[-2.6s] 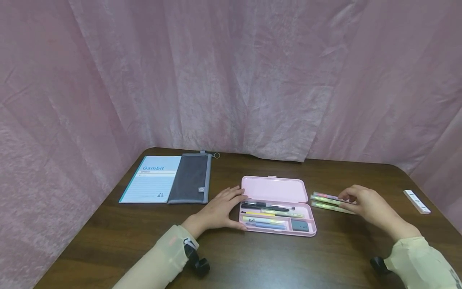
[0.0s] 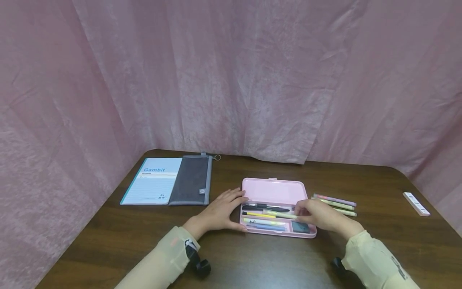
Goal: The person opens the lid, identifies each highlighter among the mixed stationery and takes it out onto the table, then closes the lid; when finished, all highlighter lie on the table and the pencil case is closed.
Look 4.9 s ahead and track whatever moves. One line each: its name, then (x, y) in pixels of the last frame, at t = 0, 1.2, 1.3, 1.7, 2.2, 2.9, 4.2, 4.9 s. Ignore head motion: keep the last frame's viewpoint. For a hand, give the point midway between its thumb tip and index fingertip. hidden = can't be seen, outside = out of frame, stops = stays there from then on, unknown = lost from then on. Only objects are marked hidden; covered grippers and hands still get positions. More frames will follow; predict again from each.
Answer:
light green highlighter: (284, 215) (296, 208) (299, 207) (309, 205) (323, 204) (335, 209) (336, 216) (337, 216)
right hand: (292, 219) (304, 211) (307, 210) (318, 208) (332, 209) (344, 213) (345, 219) (346, 219)

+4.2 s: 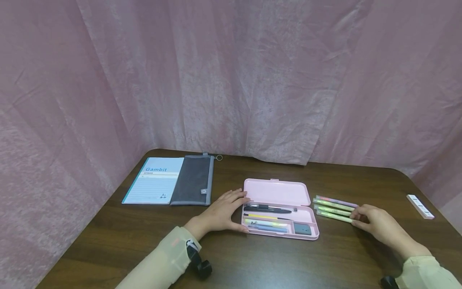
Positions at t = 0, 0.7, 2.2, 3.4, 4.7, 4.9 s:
right hand: (347, 222) (349, 221) (315, 210) (278, 231) stops

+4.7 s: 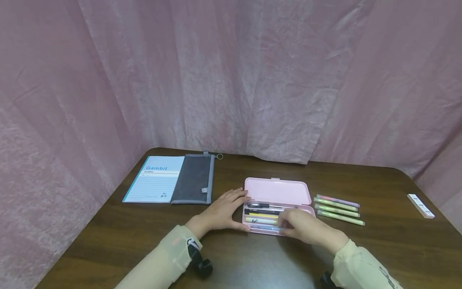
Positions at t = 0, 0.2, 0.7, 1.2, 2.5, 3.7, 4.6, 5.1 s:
blue highlighter: (269, 228) (269, 228) (272, 225) (280, 218) (321, 212) (341, 218) (343, 222) (343, 223)
right hand: (277, 230) (278, 230) (281, 227) (291, 221) (332, 217) (350, 224) stops

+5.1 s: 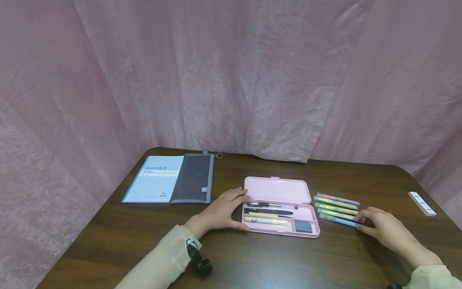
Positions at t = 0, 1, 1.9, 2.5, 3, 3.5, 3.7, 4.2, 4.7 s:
white and pale yellow highlighter: (266, 221) (266, 221) (266, 221) (266, 221) (266, 221) (267, 223) (267, 223) (270, 222) (278, 219)
right hand: (352, 226) (341, 211) (299, 212) (280, 220) (276, 223) (276, 224) (277, 224) (281, 223) (291, 221)

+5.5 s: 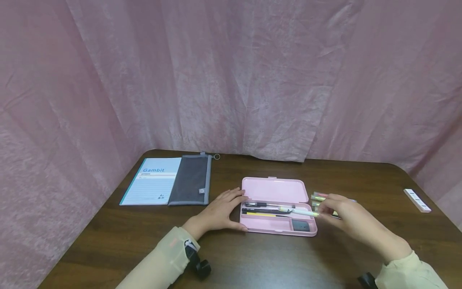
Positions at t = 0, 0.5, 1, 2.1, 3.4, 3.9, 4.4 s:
white and pale yellow highlighter: (301, 211) (318, 215) (330, 218) (340, 224) (344, 226) (371, 234) (371, 234)
right hand: (317, 216) (334, 220) (345, 225) (355, 229) (355, 231) (352, 224) (333, 207)

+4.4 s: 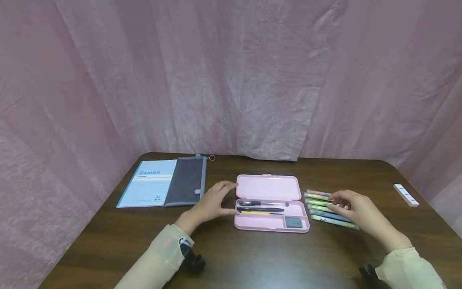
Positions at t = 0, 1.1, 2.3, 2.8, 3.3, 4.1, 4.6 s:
left hand: (237, 198) (236, 187) (236, 187) (237, 189) (237, 192) stops
right hand: (325, 203) (295, 196) (299, 196) (300, 194) (300, 198) (302, 189) (301, 190)

